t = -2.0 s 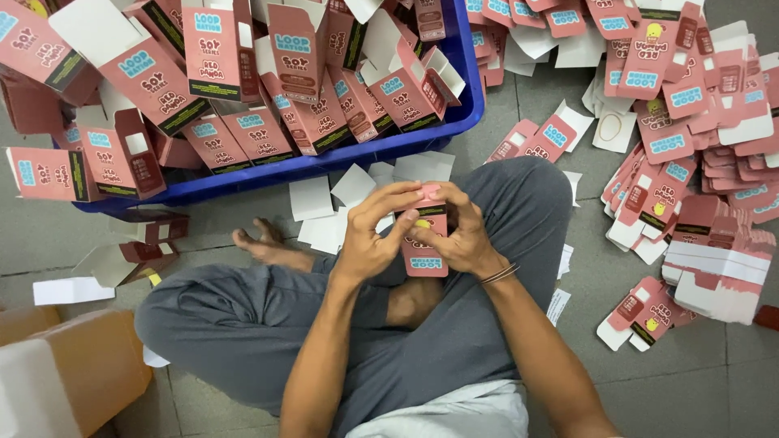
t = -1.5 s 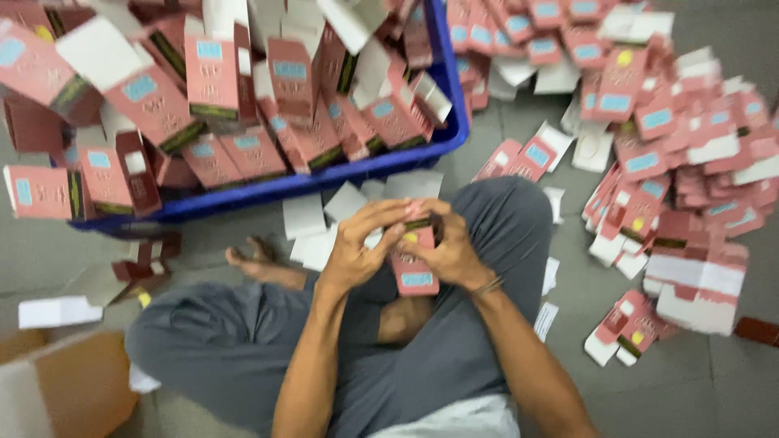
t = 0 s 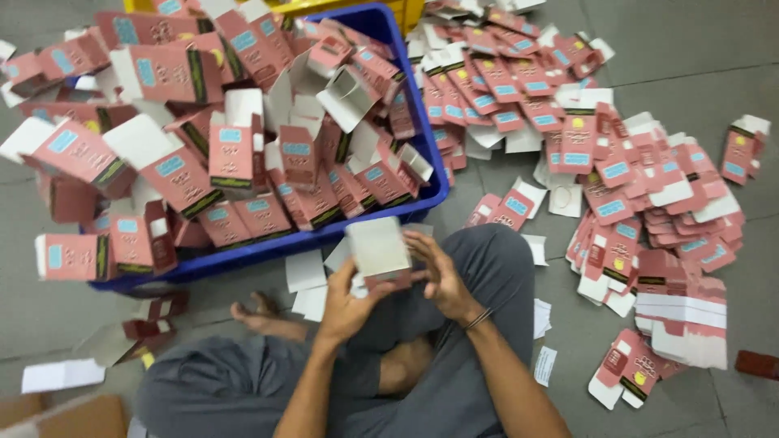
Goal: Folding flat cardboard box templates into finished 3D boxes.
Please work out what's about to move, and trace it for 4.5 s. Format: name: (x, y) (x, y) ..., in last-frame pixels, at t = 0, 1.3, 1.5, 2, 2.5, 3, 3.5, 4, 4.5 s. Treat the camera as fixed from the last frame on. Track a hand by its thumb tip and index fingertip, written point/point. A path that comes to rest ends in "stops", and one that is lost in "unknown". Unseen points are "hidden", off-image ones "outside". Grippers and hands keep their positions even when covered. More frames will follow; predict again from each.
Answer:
pink cardboard box: (381, 258) (404, 257) (402, 259) (394, 273) (398, 262) (401, 260) (404, 254) (403, 274) hidden
white folded card insert: hidden (351, 273) (348, 276) (378, 273) (399, 257) (402, 261) (404, 258) (402, 264) hidden
left hand: (396, 289)/(380, 260) (353, 292)/(332, 253) (356, 298)/(331, 249) (377, 289)/(388, 247) (403, 278)/(408, 232) (419, 287)/(415, 254) (416, 290)/(414, 256) (403, 308)/(370, 241) outside
right hand: (430, 296)/(407, 229) (394, 280)/(412, 243) (389, 291)/(408, 250) (381, 297)/(400, 257) (384, 288)/(402, 250) (395, 296)/(405, 250) (390, 284)/(409, 252) (429, 314)/(415, 249) (428, 272)/(419, 225)

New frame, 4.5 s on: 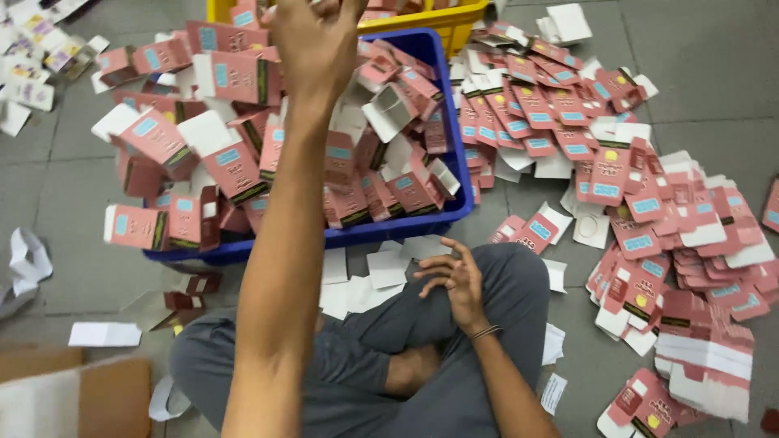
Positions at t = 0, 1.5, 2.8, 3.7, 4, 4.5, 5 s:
pink cardboard box: (523, 234) (523, 234) (427, 292) (388, 293) (399, 300) (403, 292) (400, 309)
left hand: outside/(351, 30) (405, 320)/(401, 309) (428, 307)/(419, 250) (365, 331)/(399, 253) (363, 282)/(408, 288) (388, 281)/(387, 257) (383, 280)/(382, 273)
right hand: (447, 281)/(444, 238) (538, 248)/(552, 256) (464, 285)/(484, 250) (403, 301)/(411, 251) (405, 307)/(411, 272) (412, 289)/(414, 263) (406, 288)/(414, 270)

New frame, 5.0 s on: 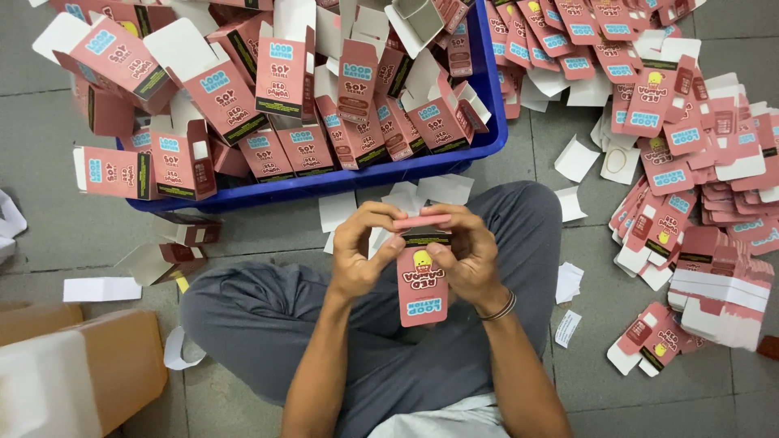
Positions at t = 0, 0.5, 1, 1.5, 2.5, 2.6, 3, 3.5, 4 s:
left hand: (404, 237)/(401, 228) (419, 243)/(411, 231) (406, 228)/(409, 224) (399, 227)/(400, 218) (402, 241)/(407, 227) (399, 234)/(404, 226) (393, 233)/(402, 227) (398, 236)/(410, 224) (409, 239)/(419, 226)
right hand: (428, 244)/(436, 224) (422, 247)/(429, 229) (417, 248)/(425, 222) (413, 254)/(415, 218) (417, 246)/(420, 222) (416, 247)/(419, 221) (419, 247)/(414, 214) (417, 246)/(413, 219) (422, 238)/(421, 228)

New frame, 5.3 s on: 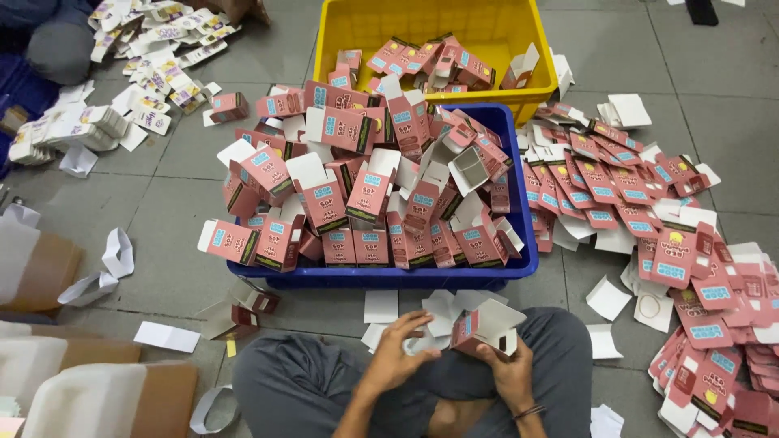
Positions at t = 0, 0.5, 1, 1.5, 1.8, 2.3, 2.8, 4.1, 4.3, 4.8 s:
pink cardboard box: (486, 331) (469, 334) (468, 331) (459, 330) (463, 324) (452, 326) (451, 325) (456, 322) (451, 332) (437, 263)
white folded card insert: (381, 305) (381, 305) (381, 309) (404, 300) (420, 297) (452, 281) (463, 289) (456, 312) (448, 323) hidden
left hand: (437, 356)/(434, 319) (384, 327)/(371, 299) (370, 313)/(373, 312) (409, 334)/(406, 299) (420, 342)/(416, 288) (457, 337)/(451, 295) (472, 342)/(467, 303) (460, 356)/(450, 297) (454, 353)/(434, 287) (436, 290)/(410, 231)
right hand: (480, 349)/(488, 335) (457, 358)/(469, 330) (450, 351)/(466, 323) (443, 349)/(460, 326) (444, 346)/(465, 324) (432, 346)/(453, 325) (438, 337)/(456, 322) (442, 345)/(463, 321) (439, 354)/(463, 323) (452, 362)/(480, 307)

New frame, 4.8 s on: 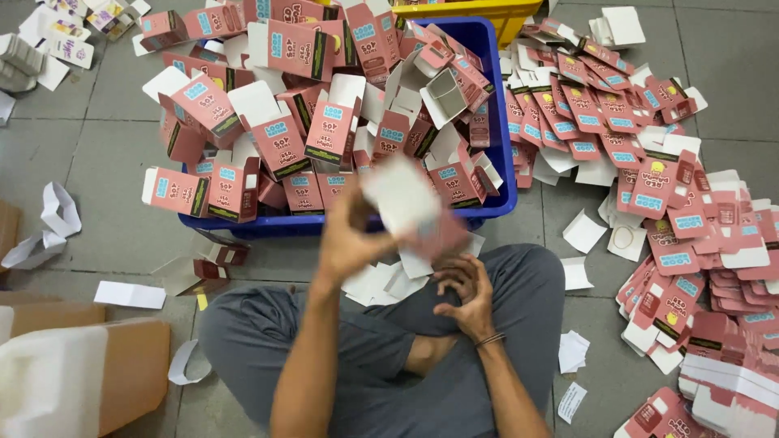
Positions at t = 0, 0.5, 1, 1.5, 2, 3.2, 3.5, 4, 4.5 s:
pink cardboard box: (663, 314) (663, 314) (663, 314) (663, 314) (657, 300) (499, 281) (457, 278) stops
left hand: (415, 241)/(386, 178) (380, 94)/(360, 43) (382, 258)/(386, 263) (408, 279)/(403, 287) (422, 292)/(413, 295) (454, 307)/(446, 243) (462, 324)/(439, 247) (446, 308)/(436, 242) (455, 297)/(454, 264)
right hand: (431, 309)/(460, 254) (436, 303)/(457, 263) (445, 287)/(457, 274) (577, 289)/(589, 286) (619, 298)/(691, 309) (492, 318)/(478, 251) (448, 303)/(439, 262) (448, 287)/(451, 271) (481, 274)/(449, 262)

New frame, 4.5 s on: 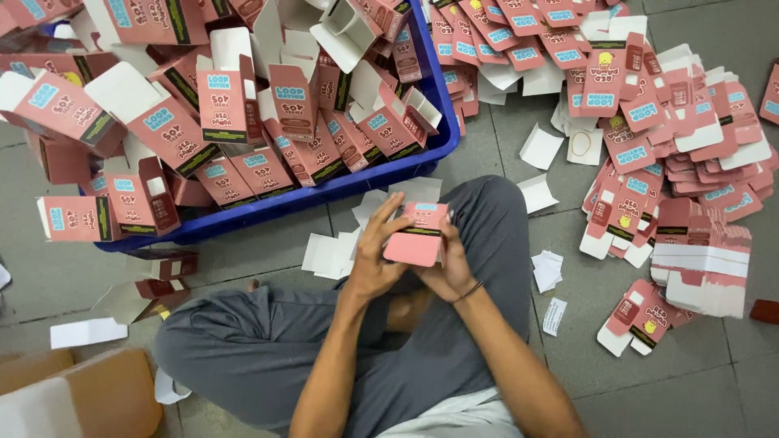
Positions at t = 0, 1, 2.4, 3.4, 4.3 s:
pink cardboard box: (416, 232) (347, 237) (336, 287) (354, 284) (367, 275)
left hand: (423, 252)/(414, 219) (369, 253)/(316, 201) (351, 239)/(338, 226) (352, 241)/(357, 221) (371, 239)/(365, 215)
right hand: (448, 220)/(415, 213) (372, 256)/(379, 187) (360, 265)/(363, 243) (373, 260)/(381, 210) (382, 241)/(389, 208)

